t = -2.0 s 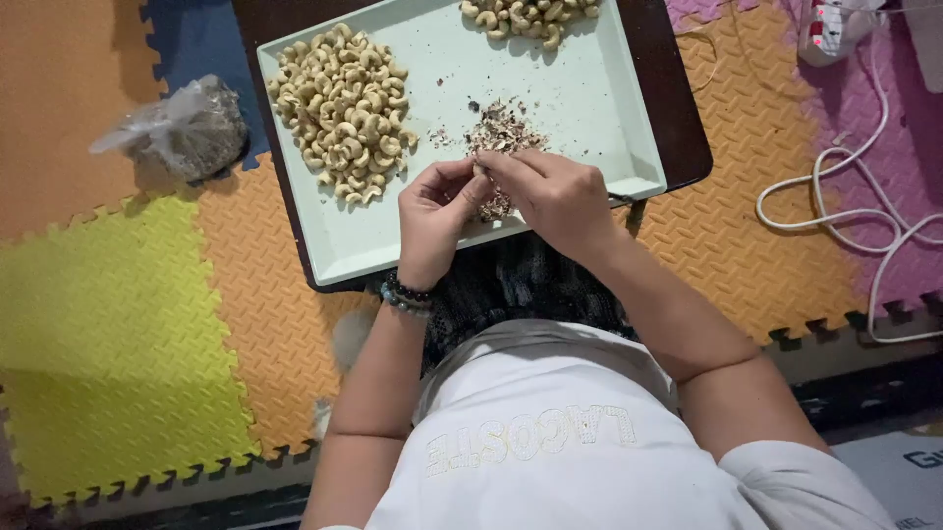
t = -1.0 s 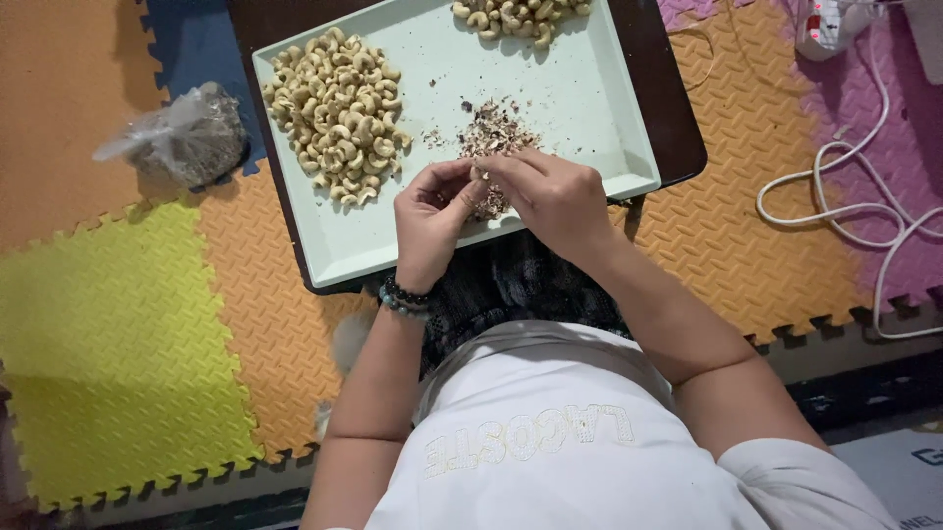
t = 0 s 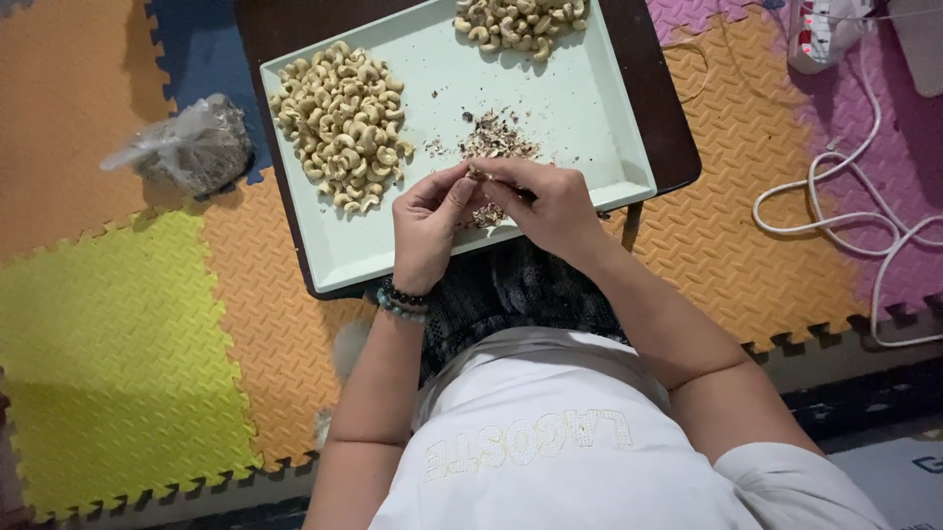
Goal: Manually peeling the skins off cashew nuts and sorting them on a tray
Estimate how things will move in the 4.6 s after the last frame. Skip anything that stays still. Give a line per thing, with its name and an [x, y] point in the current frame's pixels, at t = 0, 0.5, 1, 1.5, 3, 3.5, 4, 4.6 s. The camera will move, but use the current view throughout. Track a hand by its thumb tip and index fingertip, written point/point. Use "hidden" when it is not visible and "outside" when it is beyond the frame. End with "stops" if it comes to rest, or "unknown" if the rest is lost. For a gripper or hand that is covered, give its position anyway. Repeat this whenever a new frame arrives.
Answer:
small black-handled knife: [526, 194] [525, 191] [525, 188] [531, 196] [527, 190] hidden hidden [642, 57]
left hand: [469, 182]/[468, 166] [466, 181]/[465, 171] [456, 172]/[461, 159] [466, 181]/[459, 164] [476, 182]/[458, 162] [470, 179]/[459, 170] [471, 177]/[460, 170] [365, 138]/[354, 125]
right hand: [486, 185]/[473, 160] [491, 172]/[479, 160] [490, 176]/[471, 160] [491, 190]/[480, 180] [490, 175]/[476, 165] [486, 176]/[471, 165] [496, 169]/[479, 155] [537, 45]/[511, 10]

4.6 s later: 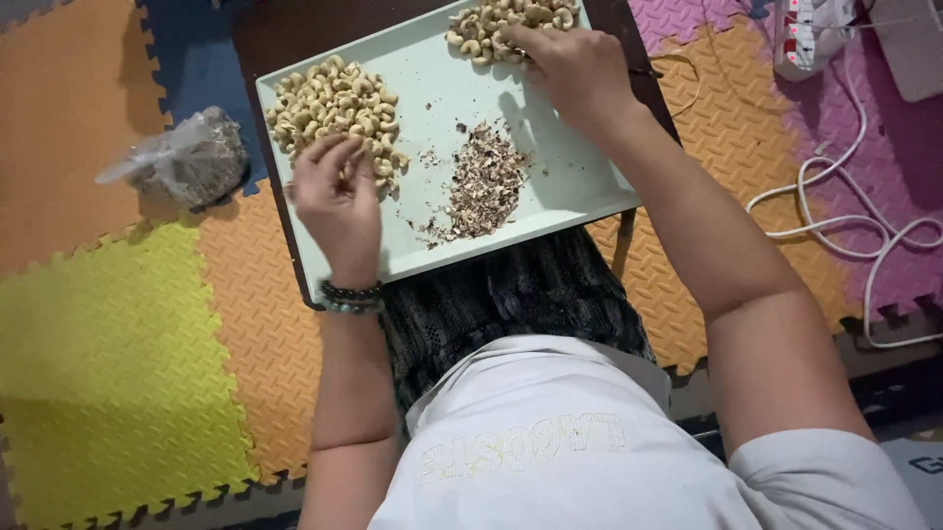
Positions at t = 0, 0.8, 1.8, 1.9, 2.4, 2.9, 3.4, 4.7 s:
small black-handled knife: [637, 71] [528, 193] [554, 203] [559, 198] [530, 203] [537, 207] [530, 207] [542, 208]
left hand: [368, 150]/[357, 139] [461, 189]/[458, 171] [461, 193]/[466, 184] [459, 193]/[467, 189] [470, 196]/[462, 176] [473, 201]/[465, 181] [477, 200]/[464, 178] [477, 199]/[466, 187]
right hand: [534, 60]/[509, 27] [502, 189]/[482, 158] [489, 195]/[468, 176] [494, 190]/[472, 175] [485, 190]/[467, 169] [483, 196]/[470, 174] [484, 200]/[470, 175] [486, 202]/[473, 187]

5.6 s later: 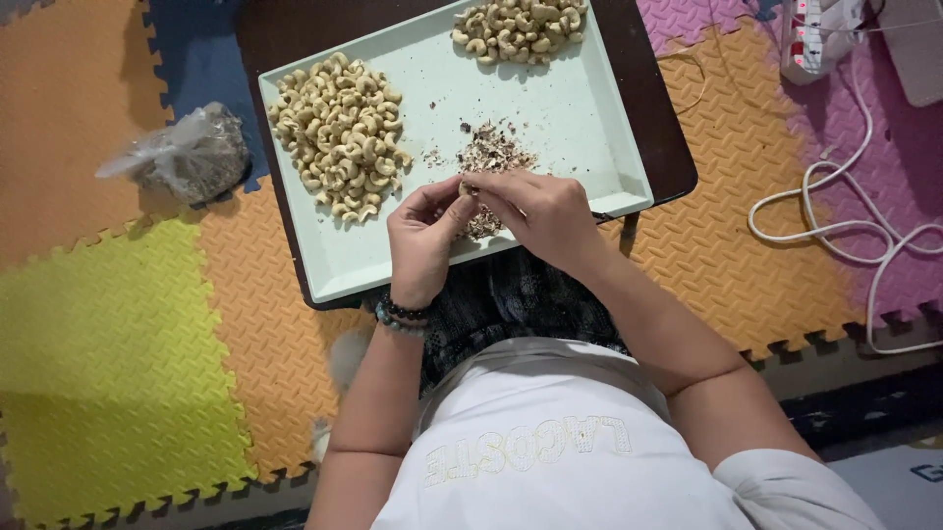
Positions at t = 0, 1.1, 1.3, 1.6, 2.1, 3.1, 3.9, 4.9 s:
small black-handled knife: [538, 206] [560, 198] [537, 200] [526, 209] [528, 205] [538, 204] [535, 203] [608, 102]
left hand: [473, 197]/[462, 180] [479, 201]/[467, 183] [472, 193]/[461, 172] [445, 182]/[455, 175] [451, 186]/[454, 173] stops
right hand: [480, 192]/[464, 180] [485, 193]/[472, 185] [489, 183]/[475, 173] [481, 204]/[469, 195] [481, 194]/[463, 179] [489, 184]/[471, 176] [491, 181]/[473, 171] [496, 177]/[479, 165]

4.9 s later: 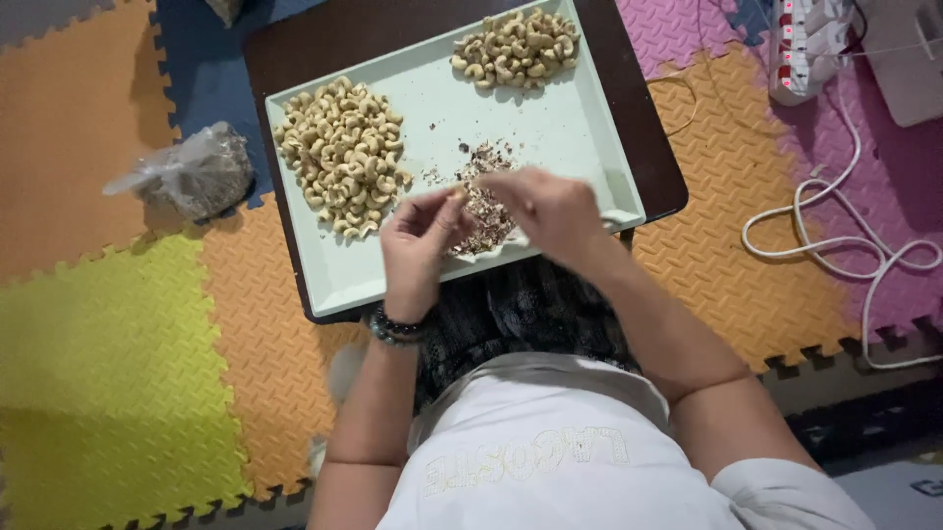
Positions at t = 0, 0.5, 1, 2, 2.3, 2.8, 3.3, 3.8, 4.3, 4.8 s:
small black-handled knife: [605, 119] [634, 78] [533, 192] [540, 221] [540, 223] [547, 225] [545, 227] [547, 226] [546, 225] hidden
cashew nut: hidden hidden [466, 182] [470, 206] [470, 204] [473, 209] [471, 210] [474, 210] stops
left hand: [459, 201]/[451, 194] [377, 176]/[362, 158] [466, 195]/[457, 171] [471, 214]/[468, 193] [476, 214]/[467, 192] [480, 218]/[472, 197] [479, 217]/[471, 197] [484, 220]/[471, 197] stops
right hand: [497, 190]/[480, 178] [537, 61]/[516, 17] [472, 202]/[453, 150] [481, 211]/[468, 195] [486, 205]/[470, 193] [489, 210]/[472, 199] [487, 211]/[471, 200] [489, 208]/[471, 197] [490, 211]/[478, 199] [491, 215]/[481, 201]

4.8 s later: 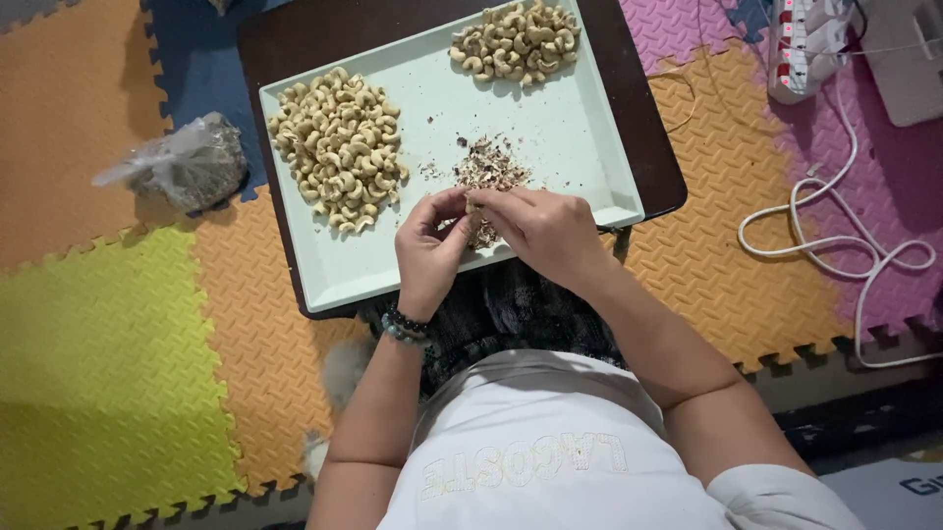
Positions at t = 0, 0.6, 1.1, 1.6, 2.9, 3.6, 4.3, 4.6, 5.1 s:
small black-handled knife: hidden hidden [541, 220] [534, 212] [544, 216] [541, 213] [517, 213] stops
cashew nut: [473, 208] [474, 204] [470, 208] [467, 198] [464, 195] [460, 197] [455, 188] stops
left hand: [481, 216]/[465, 190] [482, 216]/[455, 174] [480, 215]/[451, 174] [475, 212]/[458, 179] [469, 206]/[460, 190] [466, 204]/[459, 188] [448, 195]/[452, 182] stops
right hand: [485, 208]/[475, 194] [489, 202]/[477, 191] [482, 211]/[474, 195] [489, 189]/[472, 176] [484, 200]/[459, 181] [479, 198]/[459, 188] [479, 202]/[461, 180] [477, 198]/[460, 185] [473, 195]/[461, 182]

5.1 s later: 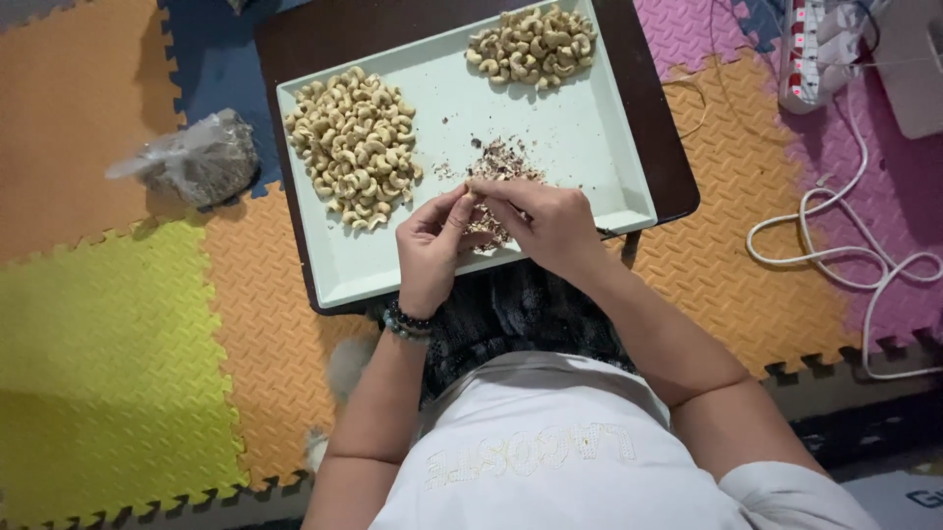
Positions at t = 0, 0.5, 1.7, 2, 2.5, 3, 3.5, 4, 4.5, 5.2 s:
small black-handled knife: [535, 216] [531, 212] [538, 197] [540, 193] [529, 216] [525, 217] [529, 221] stops
left hand: [466, 198]/[466, 186] [466, 197]/[466, 186] [449, 194]/[446, 173] [463, 193]/[460, 175] [464, 199]/[461, 175] [468, 203]/[461, 178] [464, 203]/[461, 184] stops
right hand: [487, 199]/[475, 186] [488, 200]/[473, 182] [545, 85]/[530, 34] [479, 199]/[465, 128] [485, 205]/[468, 173] [486, 208]/[470, 173] [481, 203]/[466, 170] [483, 196]/[467, 178] [484, 197]/[468, 176] [486, 198]/[473, 189]

